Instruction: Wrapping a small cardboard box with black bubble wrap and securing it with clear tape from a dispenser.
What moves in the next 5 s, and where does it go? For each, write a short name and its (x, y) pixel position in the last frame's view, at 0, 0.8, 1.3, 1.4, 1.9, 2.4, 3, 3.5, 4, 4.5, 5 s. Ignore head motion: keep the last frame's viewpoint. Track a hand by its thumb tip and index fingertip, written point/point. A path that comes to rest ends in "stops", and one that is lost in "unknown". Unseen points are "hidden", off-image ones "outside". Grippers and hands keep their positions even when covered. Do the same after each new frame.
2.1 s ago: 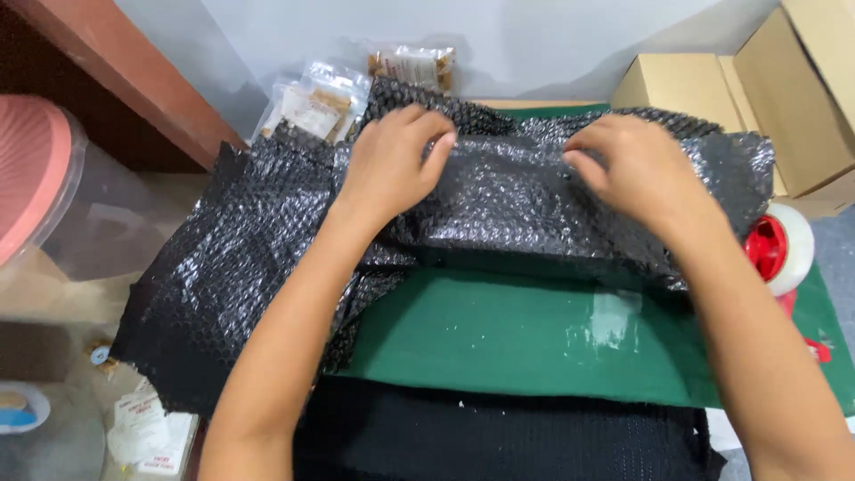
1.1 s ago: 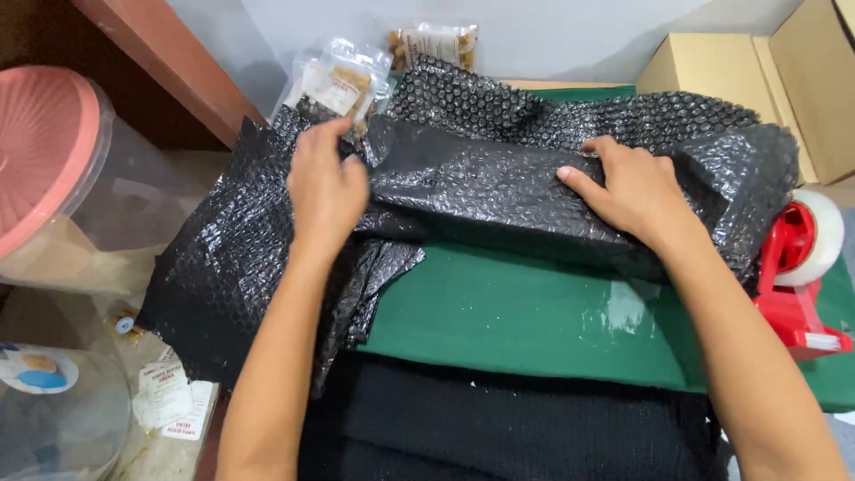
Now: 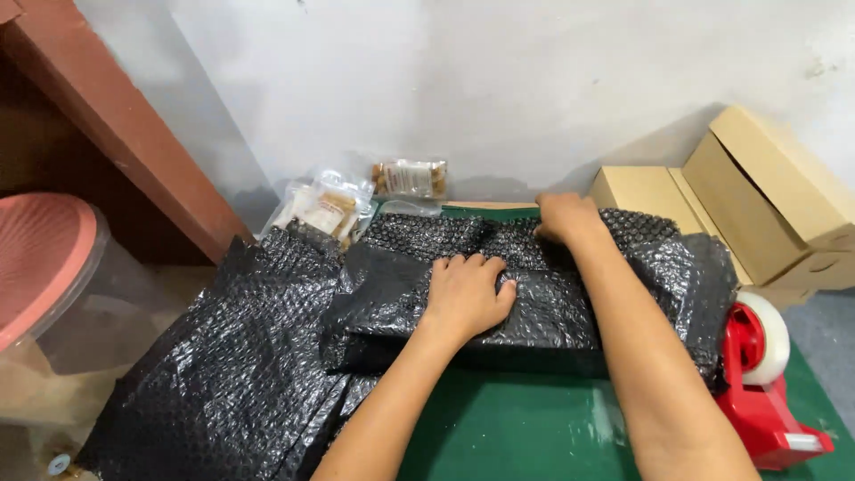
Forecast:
black bubble wrap around box: (528, 294) (528, 314) (526, 315) (526, 315) (525, 314) (520, 317) (526, 321) (526, 329) stops
left hand: (510, 287)/(502, 272) (509, 290)/(498, 275) (507, 298)/(494, 281) (496, 307)/(495, 287) (450, 263)/(488, 226) (391, 278)/(403, 282) (528, 319)/(535, 281) (532, 325)/(532, 289) stops
right hand: (533, 233)/(537, 213) (558, 283)/(555, 269) (558, 271)/(550, 267) (562, 282)/(552, 279) (564, 313)/(545, 303) (565, 314)/(543, 303) (565, 317)/(549, 310) (679, 254)/(658, 211) (688, 266)/(688, 237) (688, 283)/(671, 266) (643, 302)/(640, 283)

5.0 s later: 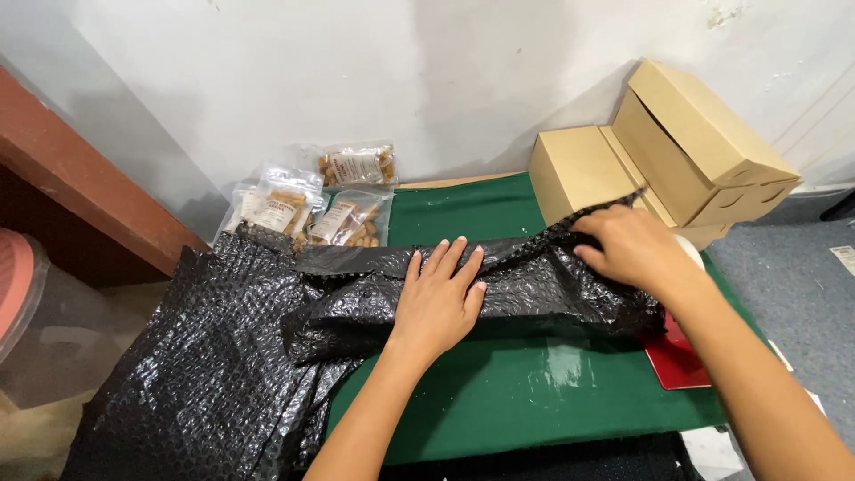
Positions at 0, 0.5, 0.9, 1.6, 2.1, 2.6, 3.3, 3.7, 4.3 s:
left hand: (480, 286)/(478, 254) (479, 288)/(479, 256) (479, 287)/(478, 255) (478, 286)/(479, 252) (425, 324)/(408, 267) (479, 333)/(465, 270) (478, 324)/(468, 276) stops
right hand: (580, 246)/(576, 230) (596, 242)/(597, 235) (609, 218)/(606, 196) (490, 300)/(480, 265) (487, 308)/(485, 277) (488, 327)/(484, 277) (737, 297)/(737, 297) (707, 339)/(696, 342) (724, 383)/(728, 375)

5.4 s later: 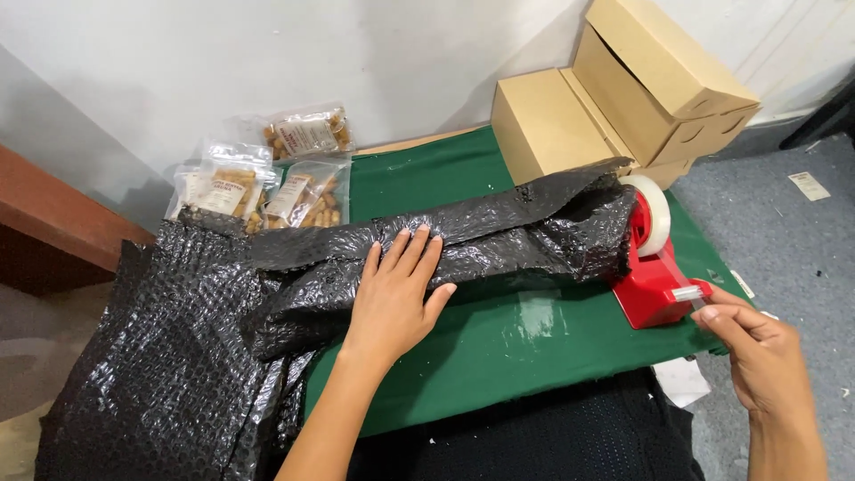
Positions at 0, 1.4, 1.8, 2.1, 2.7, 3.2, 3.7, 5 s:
piece of clear tape: hidden hidden hidden hidden (703, 300) (692, 306) (691, 307) (485, 255)
right hand: (704, 314)/(699, 310) (665, 199)/(650, 182) (662, 188)/(648, 177) (683, 194)/(679, 180) (714, 296)/(703, 315) (696, 312)/(695, 316) (693, 313)/(693, 311) (494, 257)/(485, 255)

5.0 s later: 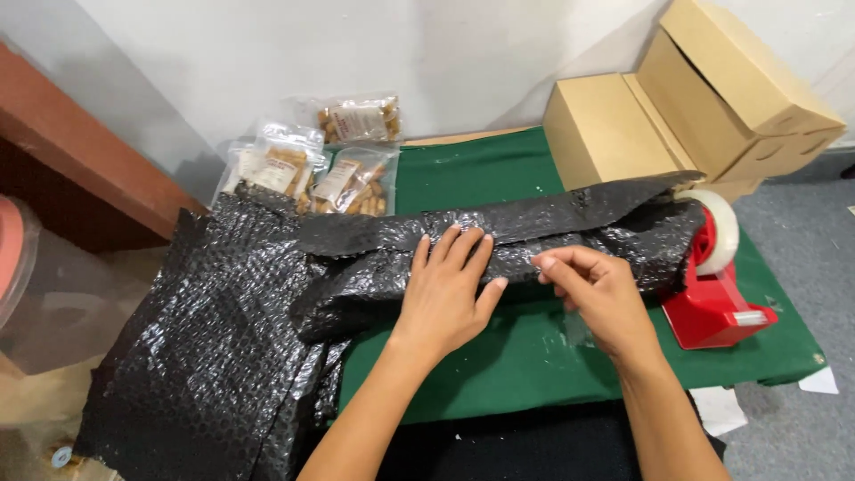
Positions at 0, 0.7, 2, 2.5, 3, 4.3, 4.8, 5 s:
piece of clear tape: (537, 261) (507, 237) (502, 238) (499, 247) (498, 241) (492, 243) (499, 243) (502, 242)
left hand: (499, 284)/(489, 242) (485, 249)/(488, 223) (486, 244)/(486, 246) (492, 259)/(487, 227) (493, 267)/(489, 245) (492, 268)/(488, 248) (488, 256)/(493, 239) (488, 255)/(492, 239)
right hand: (547, 263)/(537, 261) (525, 245)/(511, 249) (507, 259)/(506, 237) (511, 249)/(504, 245) (515, 234)/(507, 229) (503, 254)/(508, 254) (508, 248)/(500, 243) (511, 250)/(502, 245)

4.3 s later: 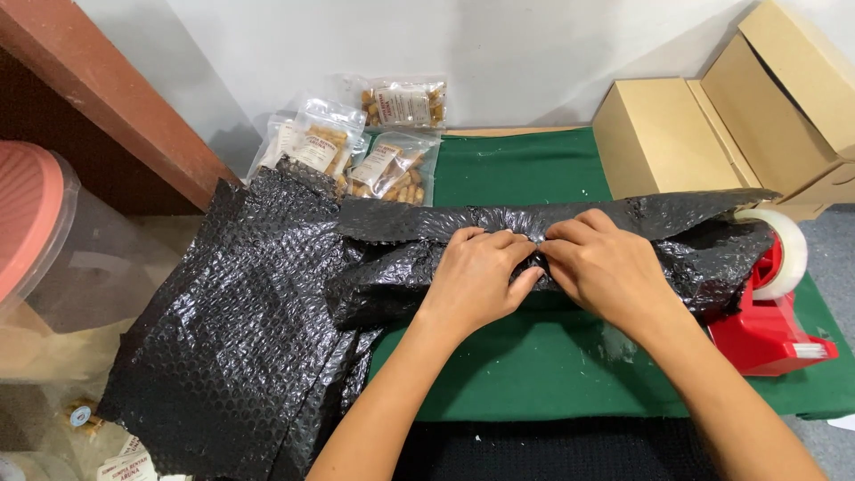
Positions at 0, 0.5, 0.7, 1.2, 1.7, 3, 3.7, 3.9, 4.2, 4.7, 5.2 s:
left hand: (537, 271)/(533, 249) (532, 257)/(539, 240) (531, 256)/(537, 241) (538, 245)/(535, 250) (532, 242)/(530, 252) (515, 253)/(533, 251) (504, 240)/(537, 213) (487, 234)/(517, 205) (508, 299)/(486, 236) (499, 301)/(485, 245) (499, 304)/(486, 248)
right hand: (550, 257)/(554, 257) (555, 252)/(547, 245) (558, 254)/(548, 247) (559, 259)/(547, 247) (556, 252)/(547, 241) (552, 263)/(549, 260) (576, 268)/(567, 256) (588, 291)/(592, 266) (695, 305)/(703, 286) (822, 339)/(801, 332) (807, 352)/(808, 353)

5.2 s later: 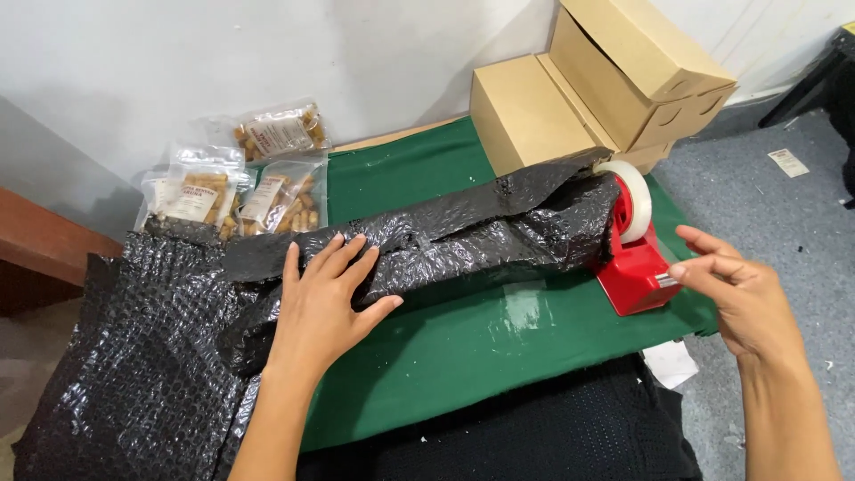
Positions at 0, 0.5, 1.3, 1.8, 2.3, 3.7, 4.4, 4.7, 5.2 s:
piece of clear tape: (671, 275) (671, 289) (558, 320) (485, 305) (435, 316) (535, 231) (499, 217) stops
left hand: (396, 302)/(373, 252) (396, 302)/(374, 251) (509, 312)/(502, 282) (471, 298)/(474, 295) (415, 317)/(421, 323) (501, 269)/(481, 213) stops
right hand: (674, 272)/(675, 272) (673, 296)/(674, 294) (590, 314)/(562, 311) (504, 331)/(495, 315) (445, 331)/(440, 305) (537, 247)/(549, 206) (506, 218)/(503, 208) stops

